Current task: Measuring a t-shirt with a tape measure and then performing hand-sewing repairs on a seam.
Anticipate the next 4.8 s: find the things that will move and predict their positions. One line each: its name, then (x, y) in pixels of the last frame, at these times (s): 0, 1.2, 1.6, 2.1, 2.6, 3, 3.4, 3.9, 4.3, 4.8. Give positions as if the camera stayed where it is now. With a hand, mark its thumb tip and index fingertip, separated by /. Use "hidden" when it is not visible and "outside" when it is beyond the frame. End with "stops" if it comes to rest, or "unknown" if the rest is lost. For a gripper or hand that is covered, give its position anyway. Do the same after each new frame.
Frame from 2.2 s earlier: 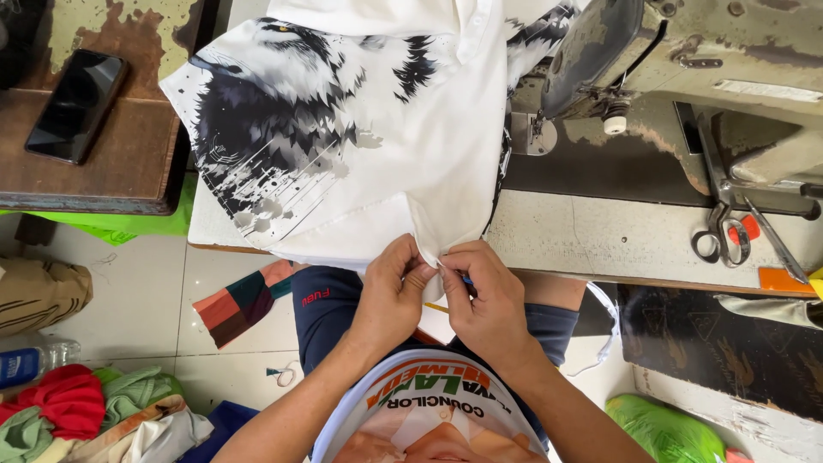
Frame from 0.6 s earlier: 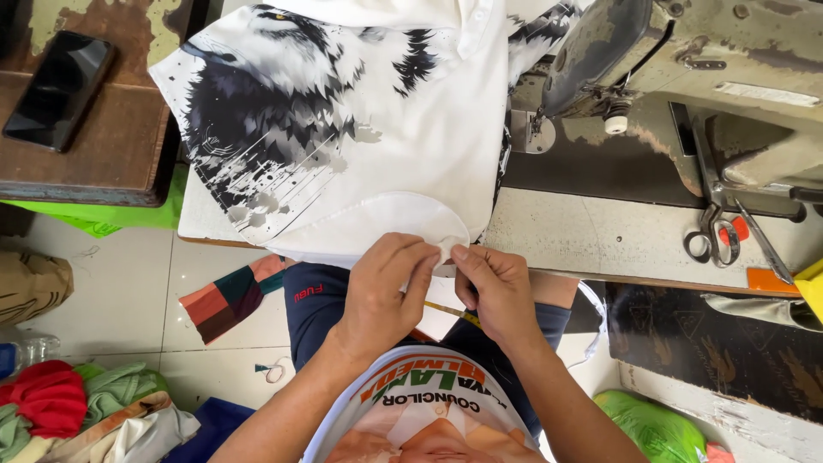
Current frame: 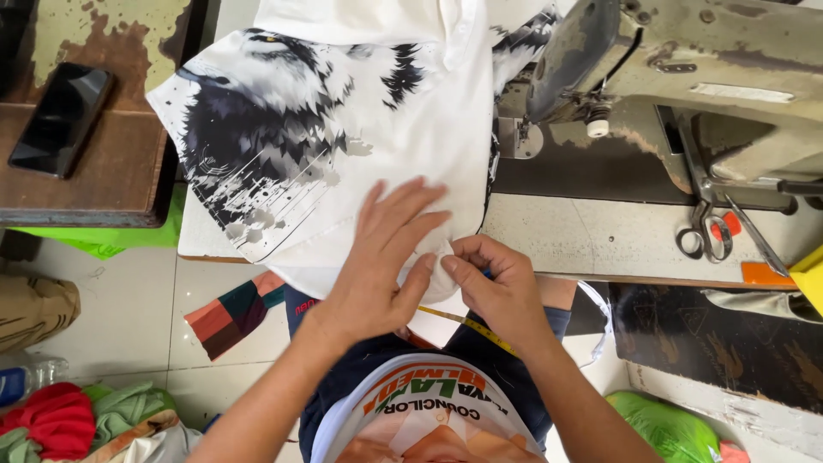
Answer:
white wolf-print shirt: (354, 139) (370, 119) (370, 116) (371, 116) (373, 117) (371, 116) (368, 117) (365, 121) (363, 122) (361, 116)
blue seam ripper: hidden (467, 253) (468, 255) (466, 252) (474, 248) (480, 245) (487, 242) (487, 250) (488, 256) (488, 263)
left hand: (432, 248)/(445, 228) (415, 215)/(425, 217) (415, 215)/(424, 216) (420, 218)/(426, 218) (421, 217)/(427, 222) (427, 227)/(434, 232) (427, 227)/(439, 235) (449, 243)/(436, 230) (411, 236)/(412, 249) (399, 210)/(395, 206)
right hand: (450, 259)/(444, 263) (441, 236)/(431, 223) (440, 235)/(430, 225) (439, 235)/(430, 225) (438, 235)/(432, 227) (459, 227)/(453, 230) (459, 236)/(460, 209) (459, 234)/(441, 243) (455, 239)/(441, 255) (474, 233)/(466, 247)

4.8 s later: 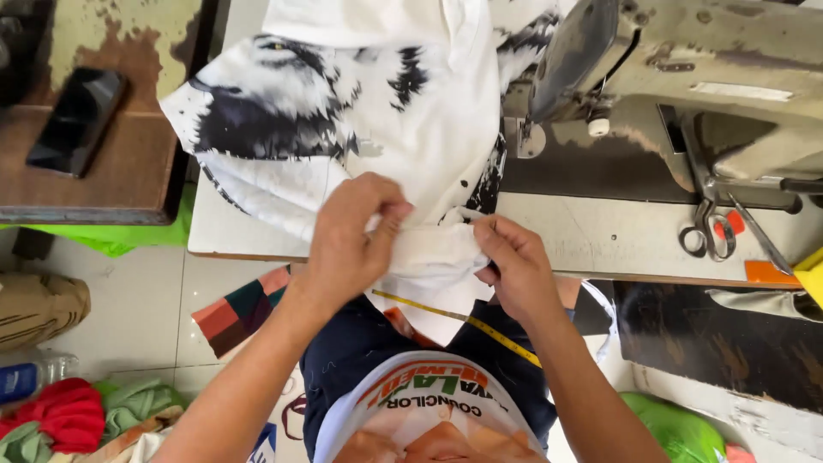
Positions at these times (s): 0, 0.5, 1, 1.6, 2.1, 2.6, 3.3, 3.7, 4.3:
white wolf-print shirt: (368, 126) (369, 136) (368, 137) (374, 157) (375, 185) (368, 194) stops
blue seam ripper: (492, 266) (485, 259) (481, 266) (480, 360) (465, 372) hidden hidden hidden hidden
left hand: (406, 215)/(401, 211) (444, 255)/(450, 247) (440, 250)/(446, 245) (443, 319)/(446, 313) (426, 350)/(430, 350) (430, 359)/(433, 356) (424, 334)/(426, 339) (448, 351)/(436, 337) (435, 344)/(437, 338)
right hand: (478, 237)/(471, 251) (454, 263)/(449, 257) (448, 263)/(443, 262) (471, 318)/(430, 341) (452, 335)/(440, 343) (458, 338)/(444, 343) (454, 343)/(449, 340) stops

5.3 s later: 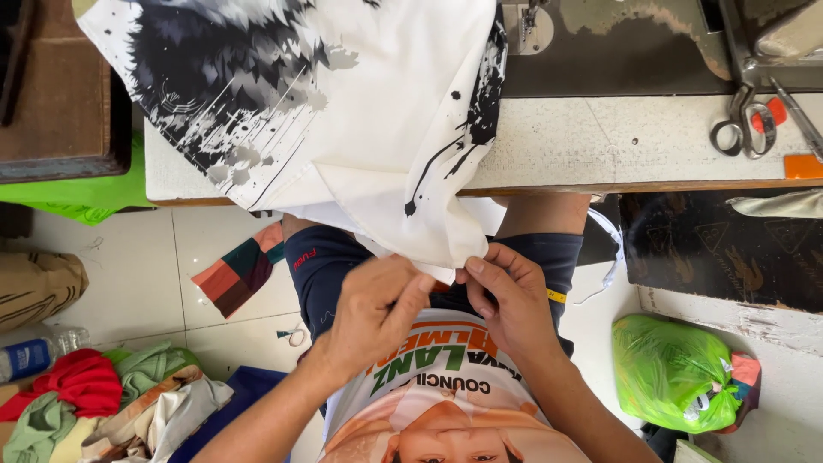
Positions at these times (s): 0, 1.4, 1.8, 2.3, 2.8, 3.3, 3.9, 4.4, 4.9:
white wolf-print shirt: (341, 90) outside outside outside outside outside outside outside outside
left hand: (428, 272)/(428, 304) outside outside outside outside outside outside outside outside
right hand: (471, 259)/(464, 259) outside outside outside outside outside outside outside outside

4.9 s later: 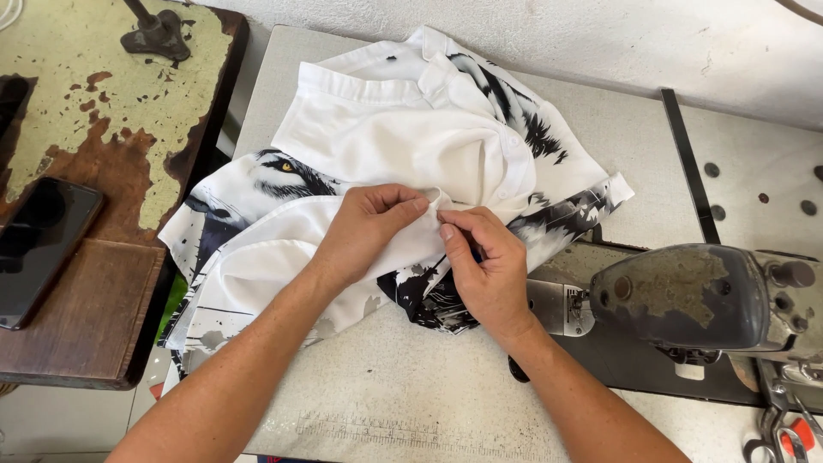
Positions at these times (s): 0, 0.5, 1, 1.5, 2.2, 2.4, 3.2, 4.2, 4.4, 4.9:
blue seam ripper: (472, 244) (474, 246) (474, 245) (469, 247) (469, 248) (472, 249) (478, 253) (499, 252) (499, 253) (484, 256)
left hand: (426, 201)/(434, 203) (424, 200)/(432, 205) (428, 201)/(435, 208) (426, 202)/(432, 209) (427, 203)/(433, 210) (430, 208)/(435, 215) (435, 218)/(440, 228) (439, 219)/(451, 231) (447, 228)/(451, 231) (450, 251)/(445, 251)
right hand: (446, 224)/(437, 214) (446, 222)/(436, 214) (447, 220)/(437, 215) (441, 227)/(435, 218) (438, 228)/(435, 218) (445, 224)/(442, 217) (443, 226)/(447, 231) (457, 231)/(453, 238) stops

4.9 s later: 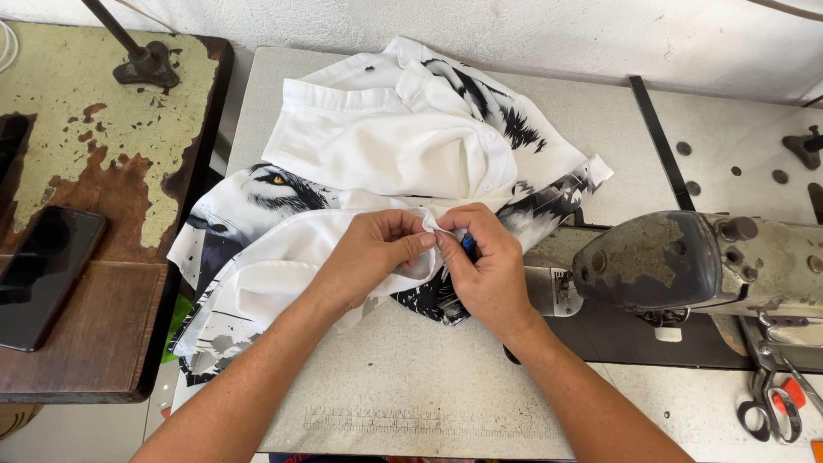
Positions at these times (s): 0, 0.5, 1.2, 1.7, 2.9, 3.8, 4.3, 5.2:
white wolf-print shirt: (382, 192) (389, 192) (399, 192) (396, 194) (393, 191) (392, 191) (389, 191) (390, 197)
blue seam ripper: (467, 242) (484, 226) (478, 238) (482, 238) (473, 257) hidden hidden hidden
left hand: (436, 242)/(431, 242) (419, 215)/(424, 216) (400, 212)/(408, 221) (423, 229)/(424, 227) (438, 246)/(441, 245) (431, 240)/(434, 244) (427, 233)/(430, 230) (400, 253)/(403, 249)
right hand: (437, 228)/(440, 226) (453, 220)/(457, 222) (446, 246)/(436, 236) (440, 243)/(438, 231) (443, 238)/(457, 253) (447, 219)/(433, 239) (453, 225)/(440, 233) (439, 238)/(435, 265)

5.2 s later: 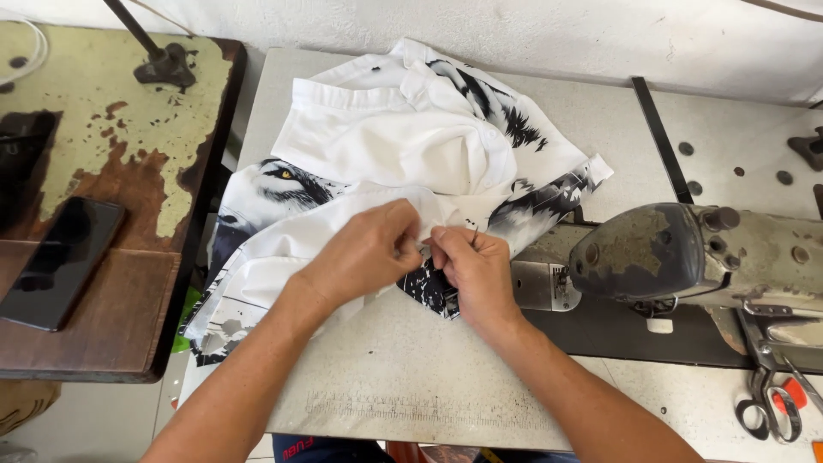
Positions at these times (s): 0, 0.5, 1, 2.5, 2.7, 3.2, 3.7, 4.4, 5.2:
white wolf-print shirt: (395, 185) (409, 218) (402, 256) (423, 246) (425, 248) (414, 231) (417, 264) (404, 269) (401, 264)
blue seam ripper: hidden (483, 288) hidden hidden hidden hidden (526, 357) (512, 379) (497, 402)
left hand: (404, 240)/(407, 235) (425, 297)/(440, 293) (386, 360)/(389, 353) (424, 345)/(417, 359) (427, 352)/(420, 362) (378, 311)/(369, 317) (442, 361)/(442, 359) (444, 412)/(451, 408) (425, 400)/(431, 397)
right hand: (442, 225)/(437, 251) (452, 277)/(427, 249) (449, 326)/(434, 326) (454, 329)/(444, 341) (453, 331)/(444, 343) (466, 332)/(455, 335) (470, 360)/(458, 329) (460, 378)/(474, 392) (452, 382)/(468, 397)

